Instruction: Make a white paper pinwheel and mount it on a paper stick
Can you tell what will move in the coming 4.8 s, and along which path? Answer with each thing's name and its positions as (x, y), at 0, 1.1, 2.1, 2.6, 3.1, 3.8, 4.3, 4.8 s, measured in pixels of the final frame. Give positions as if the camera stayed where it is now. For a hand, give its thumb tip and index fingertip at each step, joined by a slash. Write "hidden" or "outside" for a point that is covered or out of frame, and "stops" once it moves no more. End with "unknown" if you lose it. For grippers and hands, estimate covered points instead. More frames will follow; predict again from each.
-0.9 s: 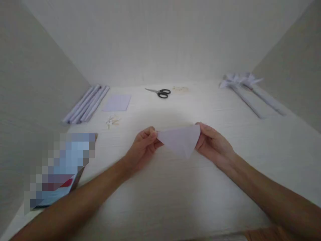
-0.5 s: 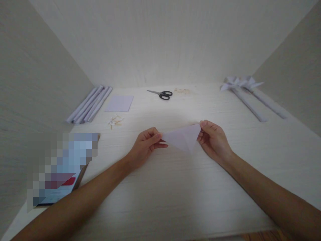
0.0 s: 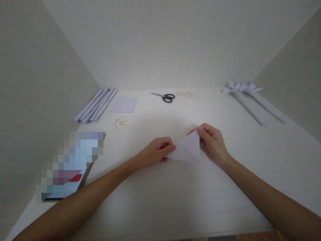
white folded paper sheet: (188, 149) (189, 152) (184, 158) (184, 160) (178, 168) (182, 161) (183, 164) (181, 166)
left hand: (177, 146)/(169, 152) (178, 151)/(170, 156) (181, 149)/(171, 156) (182, 149)/(173, 157) (183, 147)/(174, 158) (183, 148)/(169, 158) (184, 152)/(169, 160) (183, 149)/(174, 159)
right hand: (196, 128)/(199, 135) (196, 130)/(201, 138) (192, 134)/(196, 143) (190, 134)/(196, 143) (184, 139)/(189, 148) (182, 142)/(183, 147) (184, 140)/(184, 144) (184, 141)/(181, 148)

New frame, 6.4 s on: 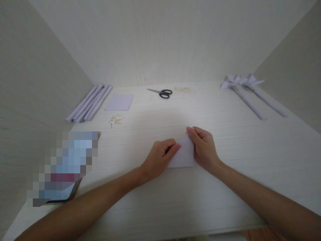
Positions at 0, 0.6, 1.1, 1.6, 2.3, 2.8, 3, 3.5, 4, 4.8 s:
white folded paper sheet: (184, 155) (181, 155) (184, 153) (187, 129) (173, 162) (168, 155) (167, 153) (161, 144) (173, 163) (184, 171)
left hand: (181, 144)/(173, 155) (177, 146)/(167, 157) (178, 145)/(167, 156) (147, 118)/(152, 128) (173, 133)/(166, 146) (165, 129)/(158, 144) (160, 127)/(154, 140) (148, 121)/(144, 134) (145, 118)/(148, 128) (185, 161)/(180, 164)
right hand: (188, 128)/(193, 140) (202, 117)/(204, 125) (188, 133)/(193, 142) (199, 119)/(200, 125) (171, 142)/(176, 152) (170, 143)/(180, 153) (171, 143)/(182, 153) (191, 129)/(193, 144) (173, 154)/(189, 160) (181, 137)/(188, 150)

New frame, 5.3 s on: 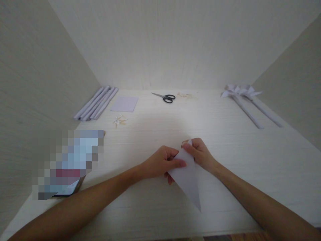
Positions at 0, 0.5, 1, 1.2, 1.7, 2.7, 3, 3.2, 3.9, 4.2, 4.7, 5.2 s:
white folded paper sheet: (187, 175) (185, 172) (180, 155) (177, 146) (174, 160) (171, 160) (169, 158) (172, 155) (178, 139) (176, 141) (167, 137) (168, 141)
left hand: (187, 162)/(182, 168) (187, 161)/(182, 165) (180, 149)/(175, 154) (176, 140)/(171, 148) (170, 133)/(165, 147) (168, 134)/(160, 147) (167, 132)/(160, 145) (159, 124)/(157, 138) (173, 140)/(179, 137) (177, 142)/(183, 141) (170, 136)/(175, 140) (174, 145)/(176, 145)
right hand: (183, 143)/(190, 155) (187, 133)/(191, 151) (195, 130)/(196, 147) (177, 143)/(180, 157) (177, 155)/(186, 166) (180, 140)/(180, 145) (173, 150)/(184, 159) (178, 146)/(187, 155) (183, 137)/(184, 145) (180, 140)/(181, 147) (189, 128)/(190, 135) (170, 97)/(172, 98)

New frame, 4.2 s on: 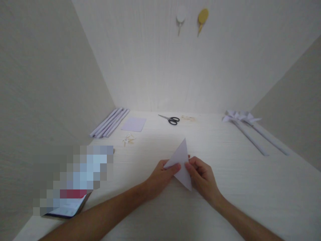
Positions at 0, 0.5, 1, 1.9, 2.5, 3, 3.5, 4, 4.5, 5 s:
white folded paper sheet: (181, 164) (173, 159) (173, 163) (171, 158) (167, 147) (169, 148) (171, 150) (171, 152) (172, 152) (169, 149)
black-handled scissors: (170, 120) (170, 120) (169, 120) (190, 128) (200, 179) (198, 182) (197, 183) (197, 183) (197, 183) (195, 181)
left hand: (182, 165)/(187, 164) (175, 158)/(180, 162) (179, 168)/(181, 168) (175, 161)/(178, 163) (170, 153)/(170, 155) (172, 155)/(172, 157) (173, 157)/(174, 160) (174, 159)/(173, 162) (174, 159)/(173, 162) (173, 155)/(175, 159)
right hand: (185, 163)/(186, 171) (194, 151)/(194, 158) (176, 120)/(177, 120) (190, 132)/(189, 136) (201, 184)/(206, 197) (198, 187)/(210, 197) (197, 189)/(209, 198) (197, 191)/(209, 200) (196, 191)/(210, 200) (194, 188)/(209, 200)

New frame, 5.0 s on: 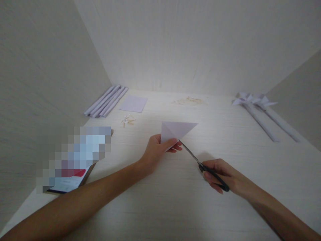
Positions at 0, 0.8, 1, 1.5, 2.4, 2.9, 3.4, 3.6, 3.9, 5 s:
white folded paper sheet: (174, 132) (173, 132) (173, 132) (170, 130) (170, 131) (168, 131) (164, 132) stops
black-handled scissors: (203, 167) (202, 166) (202, 166) (205, 164) (205, 163) (215, 148) (209, 121) (200, 114) (186, 102) (180, 99)
left hand: (178, 139)/(179, 142) (178, 138)/(179, 142) (178, 138)/(179, 142) (174, 135)/(175, 138) (175, 138)/(175, 140) (176, 140)/(172, 143) (172, 140)/(168, 145) (172, 140)/(168, 144) (172, 140)/(168, 143) (171, 138)/(166, 142)
right hand: (200, 173)/(213, 184) (199, 173)/(212, 184) (200, 173)/(213, 184) (204, 170)/(214, 179) (204, 168)/(213, 179) (215, 149)/(215, 162) (205, 123)/(210, 136) (198, 116)/(204, 123) (190, 105)/(192, 106) (185, 101)/(184, 101)

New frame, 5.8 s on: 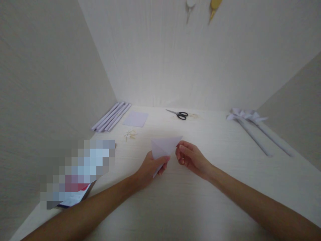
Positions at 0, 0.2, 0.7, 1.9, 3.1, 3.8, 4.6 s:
white folded paper sheet: (164, 149) (167, 153) (170, 161) (181, 159) (180, 160) (176, 158) (172, 154)
black-handled scissors: (179, 114) (179, 114) (179, 114) (179, 114) (179, 114) (178, 115) (188, 114)
left hand: (170, 156)/(165, 164) (173, 163)/(169, 169) (173, 175)/(175, 179) (180, 164)/(184, 161) (179, 164)/(179, 161) (179, 161)/(176, 160) (175, 155)/(173, 154)
right hand: (178, 146)/(178, 150) (177, 153)/(179, 156) (180, 161)/(179, 161) (191, 155)/(183, 153) (189, 153)/(186, 155) (184, 114)/(183, 114) (187, 118)/(184, 121)

